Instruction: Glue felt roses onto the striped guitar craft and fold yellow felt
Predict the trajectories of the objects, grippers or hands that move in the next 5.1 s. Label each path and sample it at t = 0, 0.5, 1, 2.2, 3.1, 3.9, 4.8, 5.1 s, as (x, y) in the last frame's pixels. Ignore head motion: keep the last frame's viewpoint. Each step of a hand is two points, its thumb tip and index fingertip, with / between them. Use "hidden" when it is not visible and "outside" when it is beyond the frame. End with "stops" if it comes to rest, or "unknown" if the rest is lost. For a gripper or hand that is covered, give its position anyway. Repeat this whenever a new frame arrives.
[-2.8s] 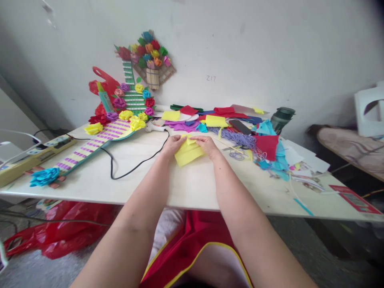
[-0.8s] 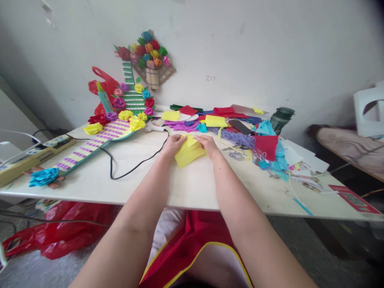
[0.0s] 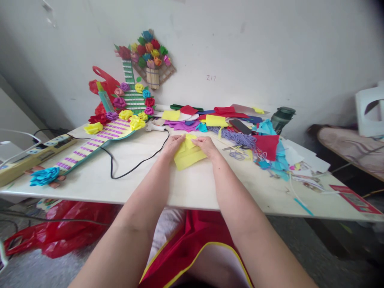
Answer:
yellow felt sheet: (190, 153) (189, 153) (189, 153) (194, 156) (192, 145) stops
left hand: (187, 135)/(185, 142) (191, 140)/(187, 144) (191, 140)/(187, 143) (196, 145)/(191, 143) (183, 133)/(180, 141) stops
right hand: (191, 140)/(194, 145) (191, 141)/(193, 145) (191, 141)/(193, 145) (191, 152)/(192, 151) (193, 139)/(197, 142) (191, 141)/(193, 142) (192, 140)/(191, 140) (192, 140)/(189, 137)

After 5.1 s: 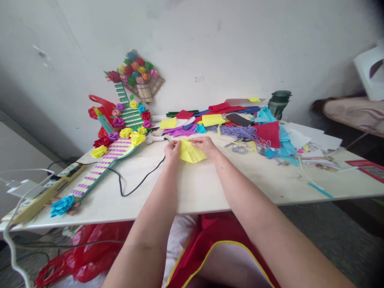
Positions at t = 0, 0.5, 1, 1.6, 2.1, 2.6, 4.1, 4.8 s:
left hand: (180, 141)/(180, 145) (180, 142)/(179, 145) (181, 142)/(180, 145) (183, 142)/(181, 147) (186, 142)/(184, 147) stops
right hand: (192, 145)/(188, 141) (193, 145)/(188, 144) (190, 144)/(190, 147) (189, 146)/(190, 147) (190, 144)/(190, 146) (189, 146)/(192, 149) (191, 144)/(195, 147) (191, 144)/(195, 147)

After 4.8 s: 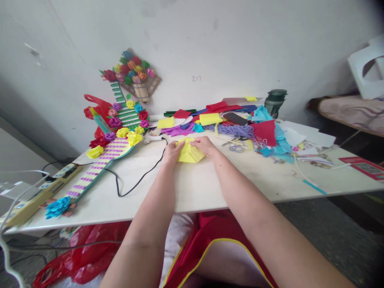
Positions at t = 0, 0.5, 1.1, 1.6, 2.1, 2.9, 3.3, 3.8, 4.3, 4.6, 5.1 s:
yellow felt sheet: (190, 151) (181, 143) (186, 147) (185, 143) (185, 147) (190, 148) stops
left hand: (185, 142)/(181, 147) (170, 137)/(169, 145) (179, 139)/(176, 145) (175, 139)/(174, 147) (178, 142)/(177, 146) (185, 145)/(181, 148) (185, 146)/(182, 146) (182, 147)/(182, 146) (181, 146)/(181, 144) (181, 146)/(182, 143) (185, 147)/(182, 142)
right hand: (189, 143)/(193, 147) (187, 139)/(189, 143) (186, 146)/(188, 146) (187, 142)/(191, 142) (190, 146)/(193, 145) (193, 143)/(194, 143) (196, 143)/(192, 140) (195, 143)/(192, 140) (196, 143)/(191, 140) (197, 142)/(193, 141) (191, 142)/(191, 139)

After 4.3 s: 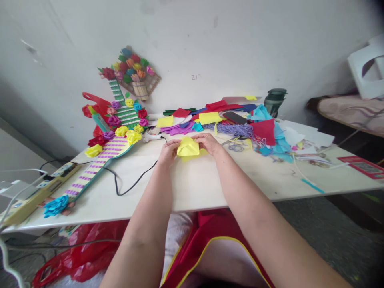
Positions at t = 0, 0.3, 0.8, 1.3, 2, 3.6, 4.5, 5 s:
right hand: (195, 142)/(190, 139) (196, 141)/(192, 140) (190, 141)/(190, 138) (189, 143)/(192, 143) (188, 143)/(190, 144) (184, 146)/(186, 145) stops

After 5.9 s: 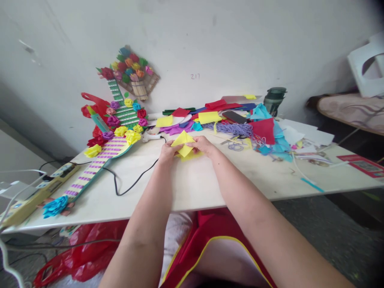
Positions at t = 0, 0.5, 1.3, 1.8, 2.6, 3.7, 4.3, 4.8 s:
left hand: (184, 146)/(180, 143) (186, 149)/(184, 144) (188, 151)/(188, 147) (187, 151)/(187, 146) (185, 150)/(186, 145) (185, 148)/(187, 143) (186, 149)/(185, 145) (186, 149)/(184, 147)
right hand: (185, 145)/(190, 146) (185, 146)/(190, 147) (186, 146)/(186, 144) (185, 146)/(184, 144) (184, 143)/(181, 144) (190, 137)/(188, 141) (188, 143)/(193, 145) (186, 146)/(193, 148)

